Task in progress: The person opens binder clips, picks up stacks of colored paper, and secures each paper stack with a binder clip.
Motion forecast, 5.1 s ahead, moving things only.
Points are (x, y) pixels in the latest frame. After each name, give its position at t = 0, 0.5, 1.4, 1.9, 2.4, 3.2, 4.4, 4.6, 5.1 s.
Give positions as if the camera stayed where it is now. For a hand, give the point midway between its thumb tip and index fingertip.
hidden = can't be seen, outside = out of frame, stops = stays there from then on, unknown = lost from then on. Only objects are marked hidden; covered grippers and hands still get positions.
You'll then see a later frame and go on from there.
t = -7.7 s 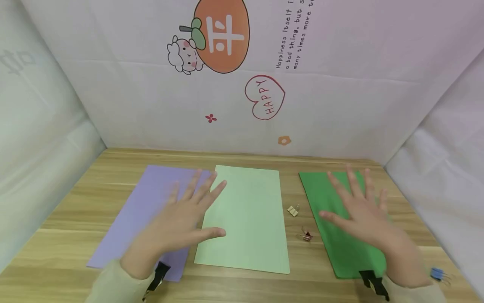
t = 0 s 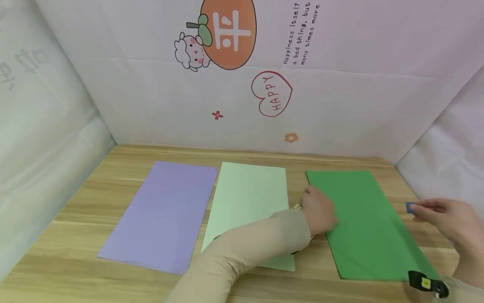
dark green paper stack: (360, 221) (361, 221) (370, 230) (375, 232) (372, 228) (368, 222) (306, 189) (288, 180) (272, 173)
blue binder clip: (411, 207) (408, 205) (415, 204) (416, 204) (424, 203) (431, 198) (395, 183) (384, 182) (357, 173)
left hand: (331, 216) (343, 218) (335, 206) (348, 203) unknown
right hand: (418, 205) (411, 204) (422, 200) (424, 200) (432, 200) (438, 196) (399, 187) (386, 185) (361, 178)

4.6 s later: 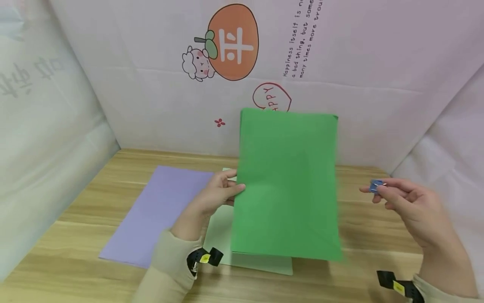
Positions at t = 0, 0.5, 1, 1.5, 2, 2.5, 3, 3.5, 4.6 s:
dark green paper stack: (287, 183) (272, 176) (265, 174) (261, 168) (263, 170) (264, 170) (265, 172) (271, 174) (306, 169)
blue binder clip: (377, 186) (351, 177) (333, 180) (326, 182) (322, 182) (321, 182) (321, 183) (321, 185) (358, 180)
left hand: (253, 181) (233, 173) (225, 170) (220, 168) (222, 169) (224, 170) (226, 171) (230, 173) (251, 178)
right hand: (378, 189) (354, 182) (339, 185) (332, 184) (328, 184) (327, 183) (326, 183) (326, 186) (367, 181)

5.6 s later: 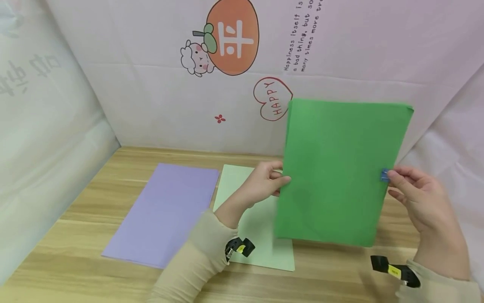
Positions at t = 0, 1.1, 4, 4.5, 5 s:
dark green paper stack: (337, 173) (369, 183) (363, 221) stops
blue binder clip: (386, 175) (415, 181) (396, 212) stops
left hand: (288, 179) (320, 189) (331, 219) (342, 214) (314, 205)
right hand: (394, 174) (421, 178) unknown

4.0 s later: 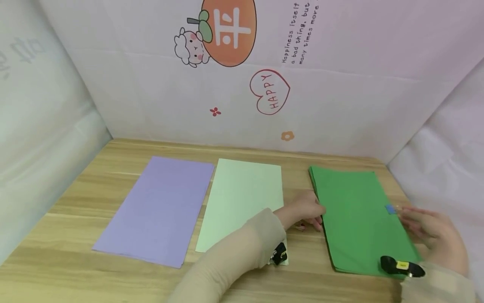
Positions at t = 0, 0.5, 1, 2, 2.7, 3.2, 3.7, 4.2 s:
left hand: (326, 215) (337, 211) (310, 201) (251, 206) (243, 211) unknown

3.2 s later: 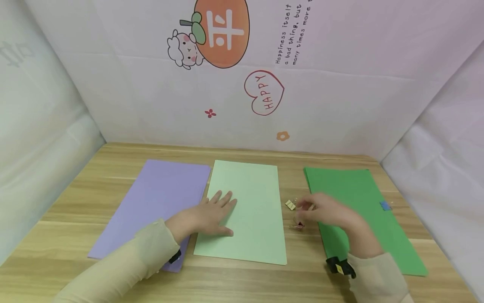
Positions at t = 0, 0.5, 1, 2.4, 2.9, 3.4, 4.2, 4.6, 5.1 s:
pink binder clip: (299, 225) (298, 220) (297, 220) (295, 199) (295, 198) (295, 192) (303, 186) (303, 180) (309, 176)
right hand: (299, 213) (295, 226) (298, 229) (303, 205) (301, 204) (300, 194) (302, 187) (307, 186) (315, 183)

